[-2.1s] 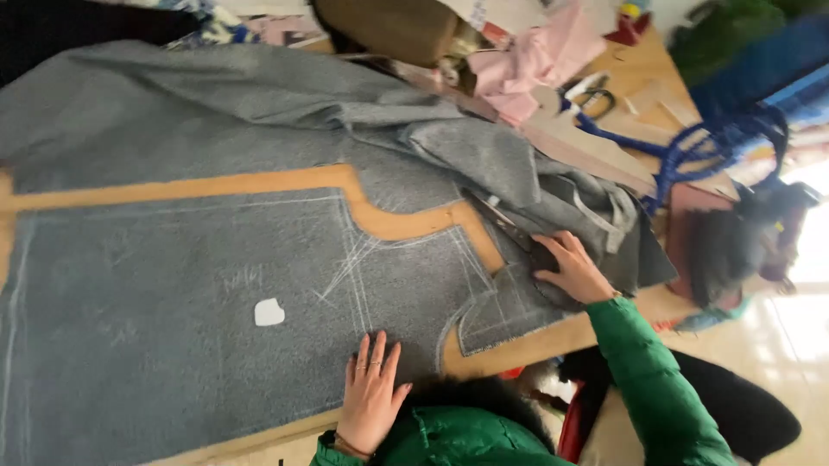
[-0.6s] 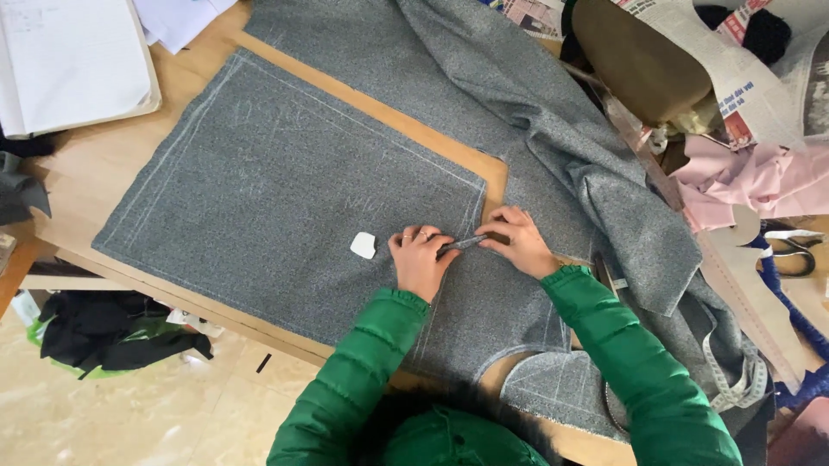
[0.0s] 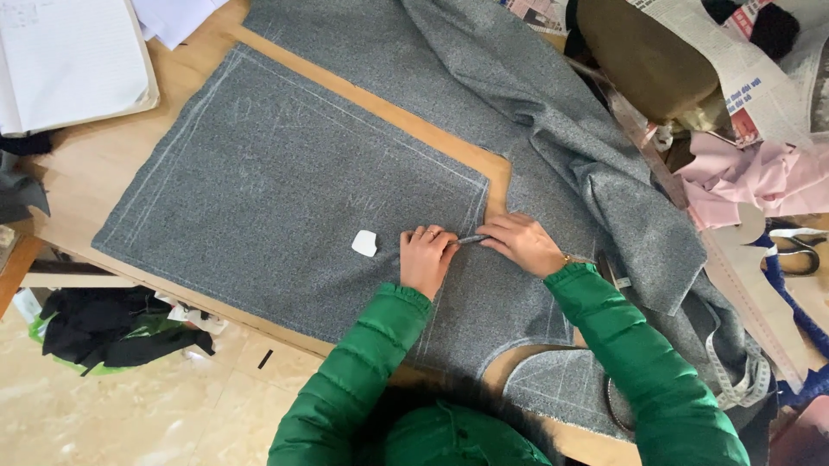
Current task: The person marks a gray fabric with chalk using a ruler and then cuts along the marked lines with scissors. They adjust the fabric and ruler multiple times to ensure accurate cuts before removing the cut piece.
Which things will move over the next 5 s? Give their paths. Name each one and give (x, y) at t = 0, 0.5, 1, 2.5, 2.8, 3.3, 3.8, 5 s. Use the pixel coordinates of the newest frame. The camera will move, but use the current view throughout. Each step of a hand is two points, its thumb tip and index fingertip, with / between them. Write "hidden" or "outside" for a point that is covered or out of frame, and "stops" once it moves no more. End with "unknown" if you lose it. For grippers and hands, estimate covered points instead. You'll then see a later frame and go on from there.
gray chalk-marked fabric panel: (317, 217) (316, 217) (316, 216) (336, 209) stops
left hand: (457, 244)/(455, 241) (440, 254)/(435, 248) (437, 253)/(438, 245) (459, 235)/(474, 224) (464, 235)/(472, 224) (470, 237)/(466, 230) (469, 237)/(470, 234) (465, 241)/(465, 233)
right hand: (480, 241)/(478, 232) (479, 238)/(478, 232) (483, 236)/(479, 231) (485, 299)/(491, 261) (483, 303)/(488, 263) (483, 307)/(488, 267) (484, 301)/(489, 261) (480, 227)/(474, 226)

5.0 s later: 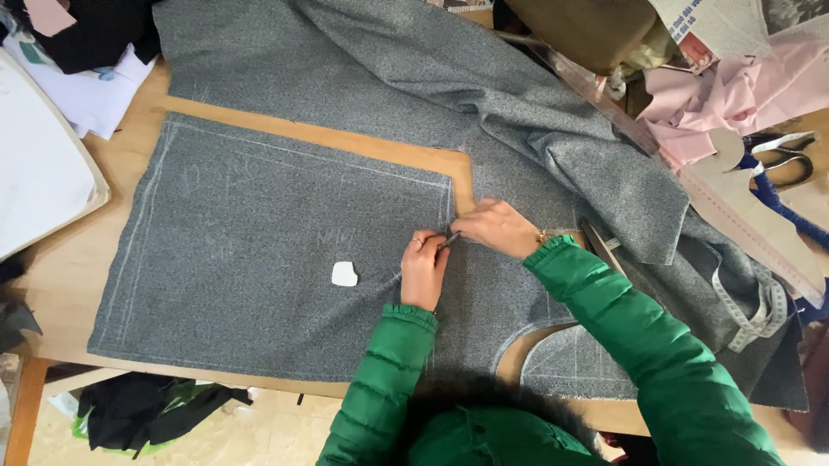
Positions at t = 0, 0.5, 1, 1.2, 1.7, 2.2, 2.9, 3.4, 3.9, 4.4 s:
left hand: (447, 248)/(444, 241) (438, 254)/(445, 243) (450, 254)/(455, 234) (452, 255)/(458, 233) (455, 272)/(456, 234) (446, 274)/(456, 233) (445, 270)/(455, 233) (442, 270)/(454, 233) (441, 268)/(452, 232) (476, 312)/(475, 262)
right hand: (456, 232)/(451, 231) (462, 233)/(459, 235) (482, 252)/(468, 231) (487, 293)/(482, 263) (493, 325)/(497, 291) (503, 338)/(521, 312) (503, 336)/(520, 313) (503, 335)/(520, 312) (502, 331)/(520, 310) (505, 348)/(521, 329)

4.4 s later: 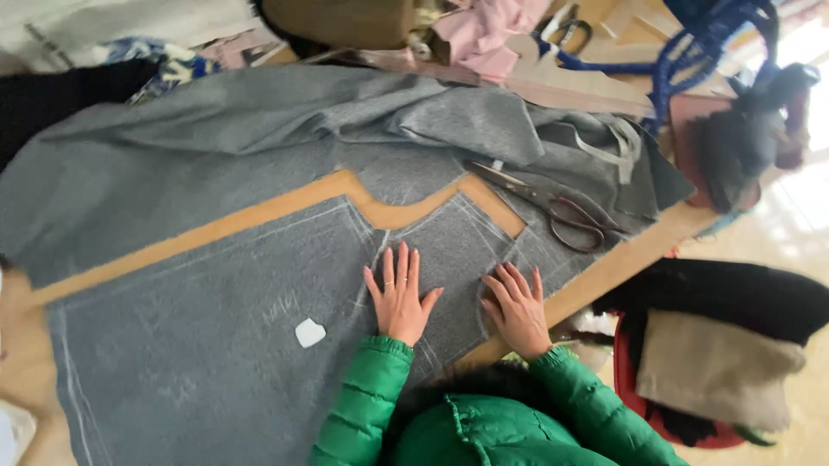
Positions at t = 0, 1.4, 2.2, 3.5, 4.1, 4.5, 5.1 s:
white tailor's chalk: (310, 333) (310, 333) (310, 333) (410, 239) (529, 186) (488, 191) (476, 197)
long clear straight ruler: (499, 82) (499, 82) (514, 99) (280, 366) (328, 307) (320, 306) (311, 318)
left hand: (442, 290)/(414, 252) (458, 291)/(430, 249) (438, 344)/(433, 317) (273, 374)/(256, 365) (349, 291)/(334, 290) stops
right hand: (483, 302)/(485, 278) (583, 127)/(580, 110) (586, 95)/(600, 95) (414, 238)/(424, 232) (527, 188)/(530, 183) (489, 191)/(485, 189) (479, 195)/(481, 196)

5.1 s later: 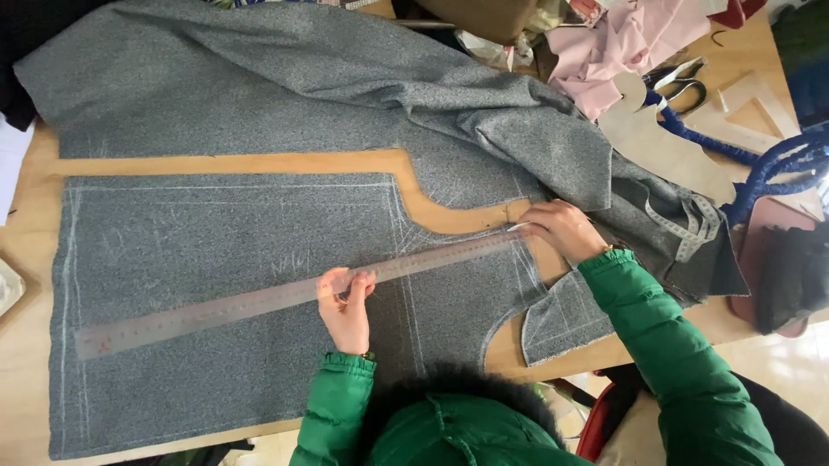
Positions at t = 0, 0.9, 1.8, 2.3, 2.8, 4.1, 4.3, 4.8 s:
white tailor's chalk: (517, 228) (470, 235) (432, 233) (408, 218) (430, 232) (408, 221) (404, 217) (393, 170)
long clear straight ruler: (311, 290) (305, 262) (326, 216) (335, 198) (330, 190) (353, 166) (353, 163) (364, 173)
left hand: (362, 275)/(344, 270) (356, 257)/(341, 249) (361, 225)/(351, 218) (374, 214)/(358, 209) (356, 202)/(338, 193) (367, 181)/(352, 177) (367, 182)/(353, 176) (370, 178)/(360, 168)
right hand: (520, 226)/(522, 227) (468, 234)/(472, 236) (432, 233)/(435, 235) (409, 220)/(413, 220) (434, 236)/(436, 233) (406, 224)/(409, 212) (404, 220)/(401, 210) (394, 173)/(401, 165)

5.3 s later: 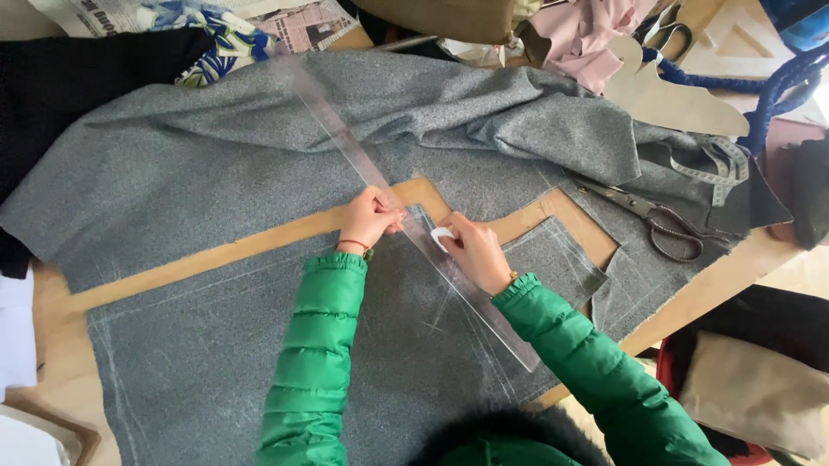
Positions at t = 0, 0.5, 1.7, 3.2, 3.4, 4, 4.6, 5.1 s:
gray chalk-marked fabric panel: (334, 356) (334, 356) (334, 356) (339, 376) (338, 379) (334, 381) (328, 378) (328, 377)
large tailor's scissors: (641, 208) (641, 208) hidden (648, 217) (613, 270) (536, 298) (529, 295) (522, 295)
white tailor's chalk: (442, 237) (408, 163) (614, 135) hidden hidden hidden hidden hidden
long clear straight ruler: (399, 214) (405, 218) (586, 113) stops
left hand: (400, 215)/(388, 205) (405, 216)/(392, 210) (503, 320)/(479, 293) (557, 314)/(573, 309) (545, 341)/(562, 333) (496, 356)/(516, 369) (476, 359)/(495, 380) (466, 370)/(483, 380)
right hand: (442, 240)/(441, 226) (409, 165)/(413, 153) (614, 128)/(622, 133) (669, 250)/(667, 215) (649, 293)/(614, 265) (546, 306)/(516, 298) (534, 301)/(515, 300) (526, 296)/(524, 315)

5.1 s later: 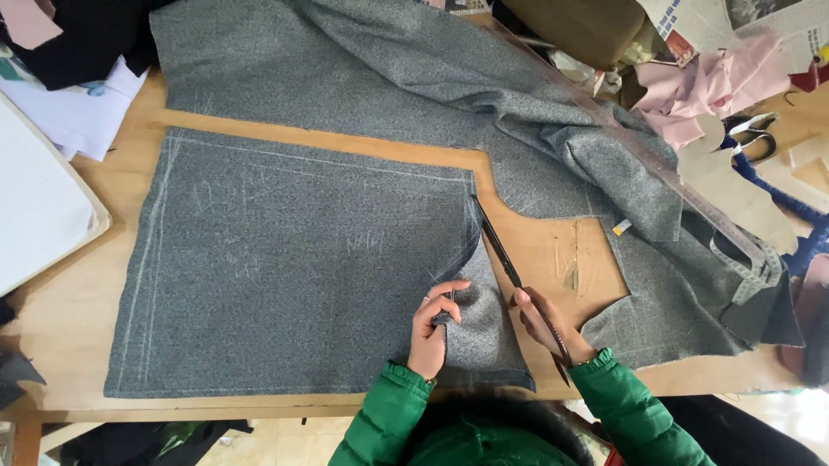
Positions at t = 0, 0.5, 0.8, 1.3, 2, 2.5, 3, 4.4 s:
large tailor's scissors: (518, 287) (507, 288) (500, 280) (491, 274) (485, 260) (493, 270) (605, 298) (635, 277)
long clear straight ruler: (648, 155) (648, 155) (648, 155) (648, 155) (648, 155) (648, 155) (648, 155) (662, 169)
left hand: (441, 319)/(453, 326) (415, 294)/(398, 307) (427, 300)/(403, 302) (428, 303)/(404, 301) (404, 293)/(402, 302) (406, 293)/(399, 302) (517, 300)/(523, 255) (489, 320)/(480, 286)
right hand: (522, 288)/(511, 309) (508, 288)/(502, 314) (497, 277)/(491, 303) (490, 270)/(484, 294) (483, 256)/(486, 282) (493, 272)/(487, 295) (597, 327)/(619, 305) (695, 224)/(712, 220)

